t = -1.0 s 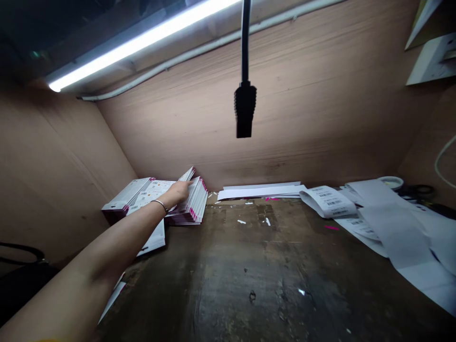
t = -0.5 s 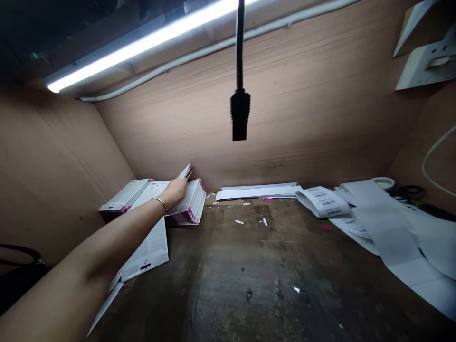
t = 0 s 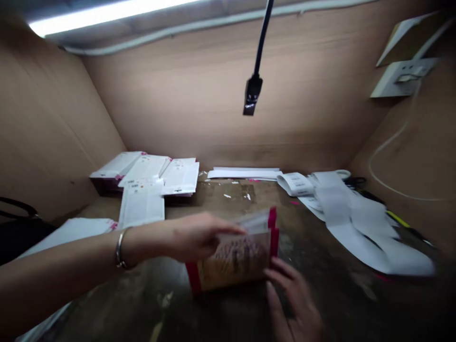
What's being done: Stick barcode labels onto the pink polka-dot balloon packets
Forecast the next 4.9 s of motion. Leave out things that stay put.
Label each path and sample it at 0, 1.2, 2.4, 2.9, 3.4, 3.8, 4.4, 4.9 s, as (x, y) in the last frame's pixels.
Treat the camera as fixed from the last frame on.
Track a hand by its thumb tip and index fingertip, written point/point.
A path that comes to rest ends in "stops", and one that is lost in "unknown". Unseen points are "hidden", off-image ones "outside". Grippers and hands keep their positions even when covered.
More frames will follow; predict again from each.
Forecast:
stack of pink polka-dot balloon packets: (234, 255) (241, 283) (238, 290) (237, 265) (238, 266) (237, 290) stops
white paper strip: hidden hidden hidden hidden hidden (268, 209) (266, 244) (252, 229)
left hand: (214, 236)/(247, 220) (215, 292)/(220, 271) (227, 298)/(236, 289) (229, 179)/(227, 175) (227, 176)/(225, 172) (250, 212)/(250, 213) (231, 225)/(239, 239) (230, 219)/(226, 225)

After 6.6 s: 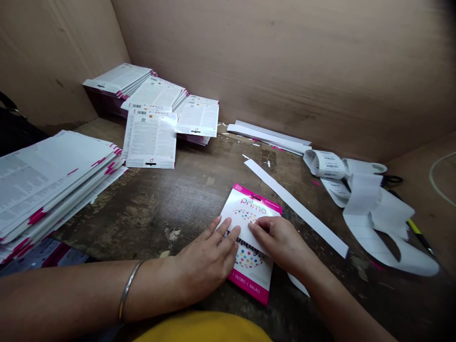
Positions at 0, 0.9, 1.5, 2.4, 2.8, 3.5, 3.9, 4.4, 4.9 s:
stack of pink polka-dot balloon packets: (247, 243) (242, 238) (250, 252) (242, 250) (239, 244) (242, 250) (252, 255) (271, 250) (252, 248)
white paper strip: (244, 231) (252, 236) (264, 251) (256, 241) (260, 237) (252, 246) (256, 254) (272, 241) (250, 240)
left hand: (230, 260)/(238, 246) (234, 214)/(225, 200) (255, 229)/(247, 213) (241, 229)/(228, 214) (235, 225)/(222, 212) (241, 232)/(228, 211) (245, 237)/(234, 216) (251, 242)/(272, 258) (223, 224)/(228, 221)
right hand: (249, 223)/(259, 241) (250, 255)/(242, 236) (294, 236)/(288, 223) (283, 264)/(272, 273) (306, 257)/(298, 244) (273, 253)/(278, 228) (282, 260)/(265, 237) (298, 255)/(281, 236) (268, 245)/(260, 233)

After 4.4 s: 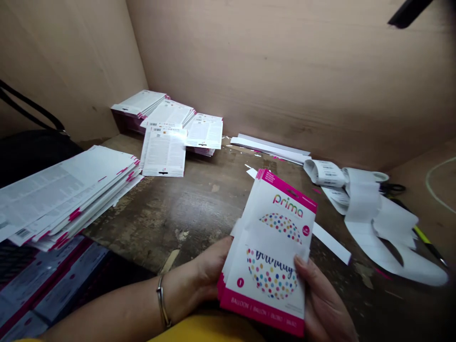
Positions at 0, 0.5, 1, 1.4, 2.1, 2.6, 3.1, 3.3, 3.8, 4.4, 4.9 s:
stack of pink polka-dot balloon packets: (271, 252) (255, 250) (254, 250) (251, 248) (254, 242) (253, 245) (252, 243) (252, 243) (252, 242) (251, 245) (254, 247)
white paper strip: (271, 240) (252, 241) (253, 241) (247, 238) (248, 236) (247, 238) (246, 232) (245, 233) (244, 237) (254, 241) (258, 244)
left hand: (251, 239)/(270, 254) (227, 225)/(231, 223) (232, 239)/(236, 238) (236, 237)/(238, 237) (235, 234)/(238, 232) (235, 239)/(238, 237) (235, 238)/(237, 236) (235, 240)/(237, 236) (241, 247)/(241, 242) (241, 267)/(246, 244) (241, 259)/(244, 242)
right hand: (295, 253)/(281, 239) (268, 246)/(262, 237) (268, 246)/(260, 236) (260, 272)/(257, 244) (224, 269)/(236, 233) (245, 279)/(248, 239) (230, 278)/(236, 238) (228, 281)/(236, 240) (227, 285)/(245, 243) outside outside

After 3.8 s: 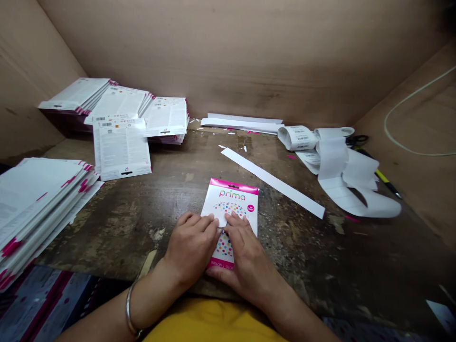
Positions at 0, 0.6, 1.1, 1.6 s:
white paper strip: (222, 219) (233, 221) (237, 223) (231, 222)
piece of clear tape: hidden hidden outside (305, 234)
left hand: (219, 231)/(220, 226) (222, 250)/(225, 226) (221, 242)/(223, 225) (214, 244)/(223, 231)
right hand: (211, 271)/(223, 226) outside/(447, 278) outside (293, 238)/(287, 238)

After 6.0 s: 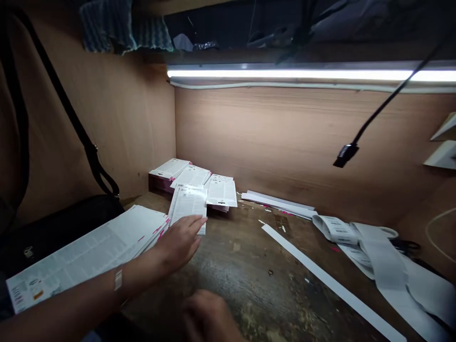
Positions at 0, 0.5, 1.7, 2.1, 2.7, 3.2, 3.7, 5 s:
stack of pink polka-dot balloon packets: (222, 191) (221, 191) (283, 261) (274, 265) (284, 272) (293, 277) (297, 286) (274, 322)
thin bunch of balloon packets: (189, 205) (190, 210) hidden (244, 223) (254, 236) (261, 247) (272, 242) hidden
single balloon packet: hidden hidden (225, 183) (225, 183) (224, 184) (238, 185) (280, 248) hidden
left hand: (203, 243)/(209, 222) (188, 198)/(181, 194) unknown
right hand: (187, 322)/(182, 321) (243, 193)/(240, 194) (290, 257)/(279, 256) (292, 255)/(282, 250) unknown

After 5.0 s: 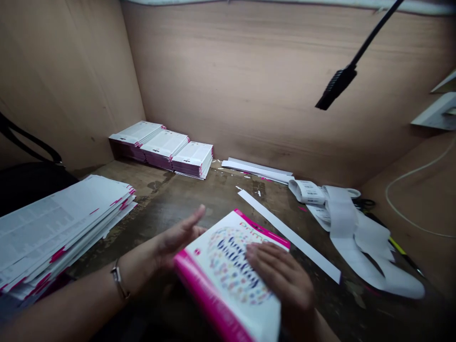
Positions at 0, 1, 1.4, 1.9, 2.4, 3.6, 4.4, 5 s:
white paper strip: (289, 233) (289, 233) (259, 206) (263, 216) (267, 209) (215, 251) (230, 247) (224, 253)
stack of pink polka-dot balloon packets: (234, 271) (240, 257) (224, 262) (222, 260) (221, 258) (218, 261) (220, 255) (227, 256)
left hand: (212, 222)/(225, 235) (220, 253)/(225, 240) (218, 245)/(214, 237) (217, 246)/(213, 241) (211, 237)/(209, 238) (208, 240)/(207, 238) (209, 244)/(206, 234) (204, 241)/(209, 235)
right hand: (256, 275)/(250, 262) (251, 262)/(244, 252) (264, 202)/(267, 203) (255, 205)/(258, 206) (261, 204)/(262, 201) (233, 248)/(245, 256) (233, 271)/(247, 242) (245, 257)/(239, 244)

